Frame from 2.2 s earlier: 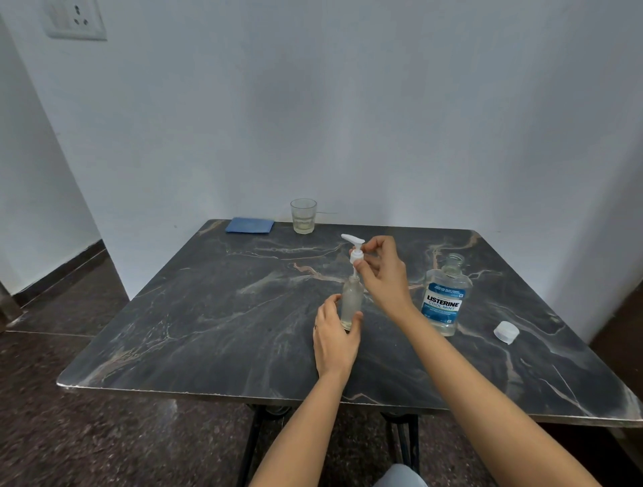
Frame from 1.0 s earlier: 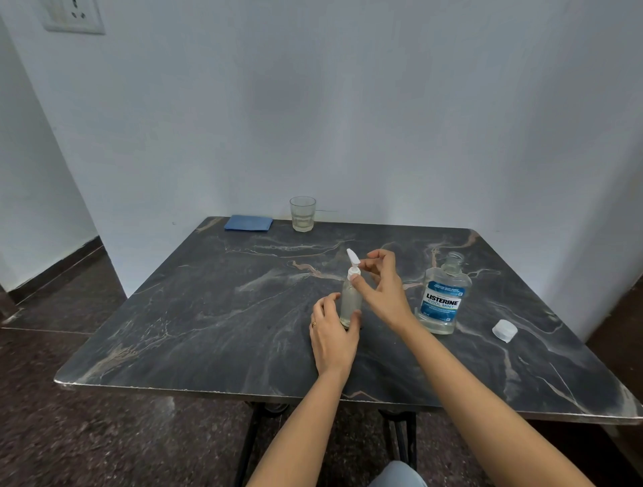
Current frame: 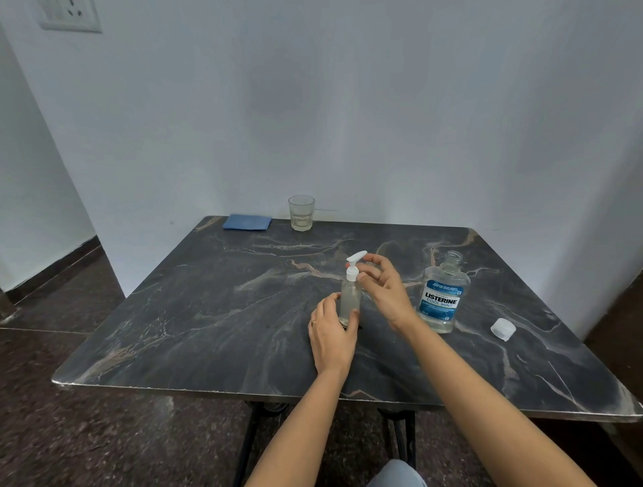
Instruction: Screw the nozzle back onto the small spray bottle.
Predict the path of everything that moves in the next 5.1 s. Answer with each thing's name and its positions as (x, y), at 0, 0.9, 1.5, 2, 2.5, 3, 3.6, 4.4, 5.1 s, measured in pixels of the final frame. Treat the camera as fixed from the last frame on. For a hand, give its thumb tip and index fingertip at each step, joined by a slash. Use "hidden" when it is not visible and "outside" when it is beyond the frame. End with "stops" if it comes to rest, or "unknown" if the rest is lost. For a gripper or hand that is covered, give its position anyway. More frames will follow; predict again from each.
left hand: (355, 307)/(340, 295) (354, 308)/(342, 296) (354, 308)/(342, 296) (355, 308)/(342, 296) (355, 309)/(343, 297) (354, 311)/(340, 295) (360, 305)/(336, 286) (362, 297)/(344, 279) (352, 298)/(340, 280)
right hand: (358, 277)/(362, 259) (358, 277)/(353, 261) (358, 278)/(351, 259) (358, 277)/(351, 257) (354, 276)/(345, 261) (353, 277)/(345, 267) (352, 279)/(347, 271) (351, 278)/(346, 265) (351, 277)/(351, 264)

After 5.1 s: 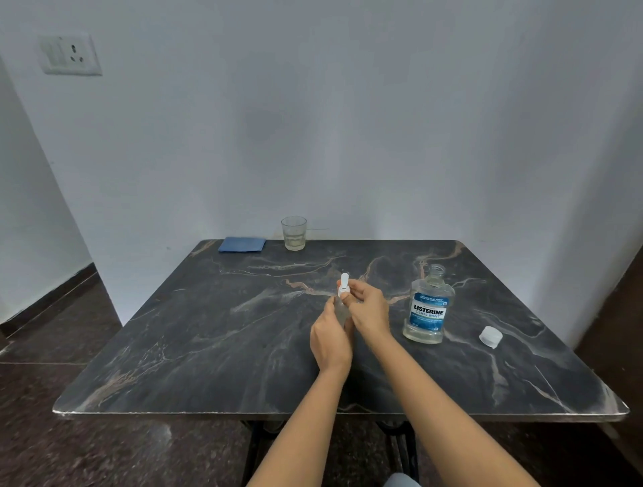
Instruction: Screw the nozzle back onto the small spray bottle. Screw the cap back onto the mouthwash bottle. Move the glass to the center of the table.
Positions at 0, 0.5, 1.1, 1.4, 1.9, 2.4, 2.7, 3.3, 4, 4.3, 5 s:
white mouthwash cap: (490, 336) (490, 336) (486, 337) (483, 276) (443, 263) (442, 264) (443, 271) (438, 264) (430, 262) (444, 273) (444, 273)
left hand: (344, 313)/(332, 297) (371, 324)/(326, 308) (442, 323)/(395, 292) (437, 312)/(408, 279) (441, 308)/(429, 291) (441, 309)/(427, 293) (440, 310)/(427, 295) (437, 308)/(422, 294) (434, 295)/(397, 258) (355, 223)/(329, 206) (312, 249)/(281, 240)
right hand: (342, 293)/(342, 280) (389, 313)/(375, 298) (487, 344)/(482, 326) (472, 283)/(470, 265) (452, 268)/(429, 262) (430, 276)/(450, 271) (444, 279)/(435, 268) (428, 262)/(459, 274) (416, 263)/(445, 242) (386, 244)/(391, 227) (340, 274)/(352, 262)

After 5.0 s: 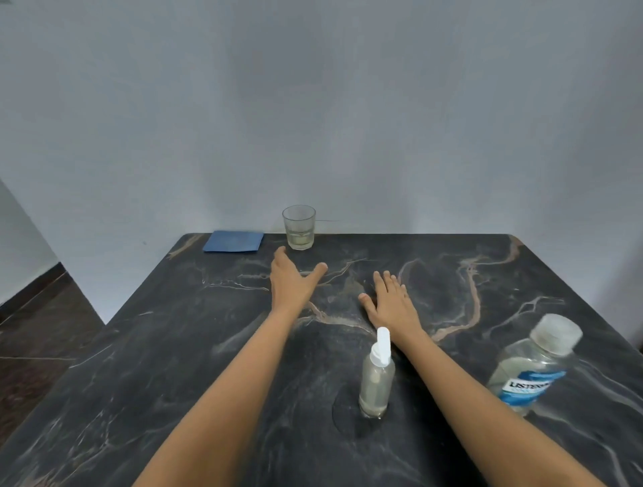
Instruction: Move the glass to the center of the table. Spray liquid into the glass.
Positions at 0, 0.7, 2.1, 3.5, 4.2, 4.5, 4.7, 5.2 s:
white pump nozzle: (382, 347) (382, 347) (382, 348) (274, 335) stops
small clear spray bottle: (376, 388) (376, 388) (376, 388) (304, 349) stops
clear drinking glass: (299, 227) (299, 224) (244, 372) (243, 365) stops
left hand: (324, 261)/(282, 245) (316, 230)/(285, 222) (270, 392)/(230, 353) (269, 383)/(230, 344) stops
right hand: (363, 293)/(378, 272) (362, 293)/(374, 274) (380, 383)/(374, 339) (271, 345)/(262, 323) (273, 340)/(263, 324) (273, 338)/(262, 315) (273, 341)/(262, 322) (275, 342)/(264, 321)

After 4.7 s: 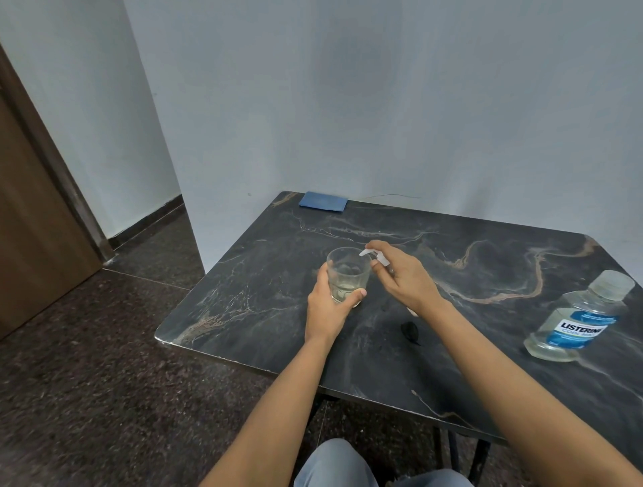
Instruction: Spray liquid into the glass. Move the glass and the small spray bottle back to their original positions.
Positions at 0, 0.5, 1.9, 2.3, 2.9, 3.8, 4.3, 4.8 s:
white pump nozzle: (376, 255) (377, 256) (419, 242) (437, 252) (456, 216) (439, 182) stops
small clear spray bottle: (392, 273) (392, 275) (414, 283) (426, 289) (438, 251) (430, 208) stops
clear drinking glass: (348, 275) (348, 275) (348, 274) (349, 272) (360, 242) (387, 195) (386, 198) (385, 200)
left hand: (366, 290)/(335, 261) (366, 290)/(334, 260) (368, 291)/(336, 261) (372, 290)/(333, 262) (382, 251)/(346, 228) (400, 203)/(377, 186) (398, 209)/(364, 193) (410, 223)/(379, 209)
right hand: (374, 261)/(367, 247) (375, 262)/(368, 247) (401, 253)/(417, 237) (408, 268)/(428, 250) (431, 242)/(441, 231) (426, 206)/(439, 192) (425, 224)/(439, 210) (440, 235)/(454, 221)

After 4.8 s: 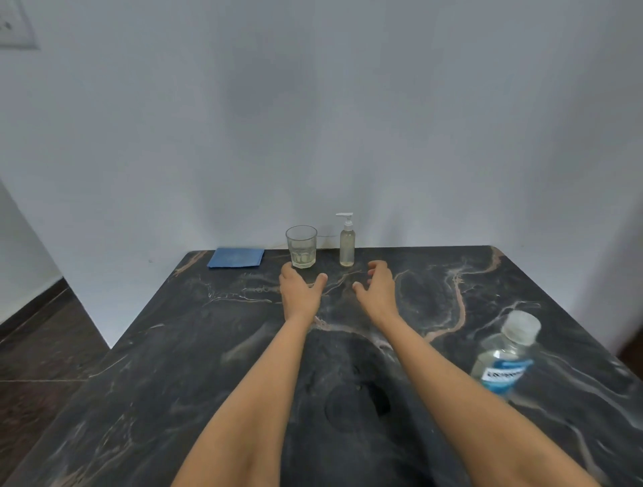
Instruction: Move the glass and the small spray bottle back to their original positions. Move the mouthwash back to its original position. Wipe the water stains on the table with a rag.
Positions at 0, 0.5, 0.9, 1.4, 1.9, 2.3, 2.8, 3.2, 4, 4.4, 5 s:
white mouthwash cap: (521, 327) (521, 327) (521, 327) (503, 300) (458, 215) (431, 205) stops
Listerine mouthwash bottle: (501, 369) (501, 369) (501, 369) (493, 346) (451, 252) (427, 235) (424, 237) stops
folded blue rag: (236, 258) (236, 258) (236, 258) (236, 258) (236, 258) (236, 258) (236, 258) (236, 258) (233, 256) (240, 263) (317, 286)
left hand: (324, 275)/(290, 264) (372, 345)/(351, 330) (402, 380)/(381, 364) (379, 350)/(360, 336) (355, 285)/(342, 279) (344, 266)/(334, 261) (317, 271)/(308, 266) (257, 293)/(248, 288) (248, 285)/(248, 293) (239, 283)/(240, 297) (248, 331)/(251, 352)
right hand: (357, 283)/(368, 264) (412, 367)/(422, 342) (471, 392)/(543, 370) (461, 363)/(517, 342) (426, 263)/(466, 246) (408, 245)/(438, 233) (402, 253)/(443, 243) (338, 265)/(337, 248) (255, 258)/(255, 260) (257, 271)/(260, 271) (333, 280)/(341, 287)

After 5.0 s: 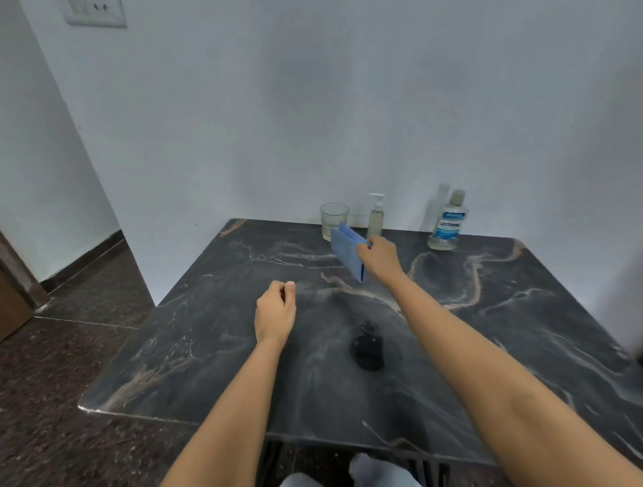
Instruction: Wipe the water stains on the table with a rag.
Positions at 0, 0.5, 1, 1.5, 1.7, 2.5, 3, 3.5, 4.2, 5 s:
folded blue rag: (349, 251) (468, 324) (436, 399) (515, 368) (554, 373) (517, 330) (466, 308) (417, 325) (360, 351) (345, 340)
left hand: (288, 282)/(289, 300) (357, 342)/(348, 352) (391, 383)/(383, 379) (418, 377)/(410, 370) (425, 378)/(417, 369) (289, 333)/(275, 325) (295, 334)/(284, 332) (289, 332)/(284, 337) (284, 329)/(281, 338) (279, 329)/(279, 339)
right hand: (363, 247)/(369, 253) (487, 327)/(497, 336) (435, 395)/(424, 364) (517, 371)/(510, 346) (537, 372)/(534, 349) (493, 324)/(496, 306) (466, 312)/(465, 295) (417, 330)/(412, 308) (362, 351)/(349, 327) (346, 345)/(336, 321)

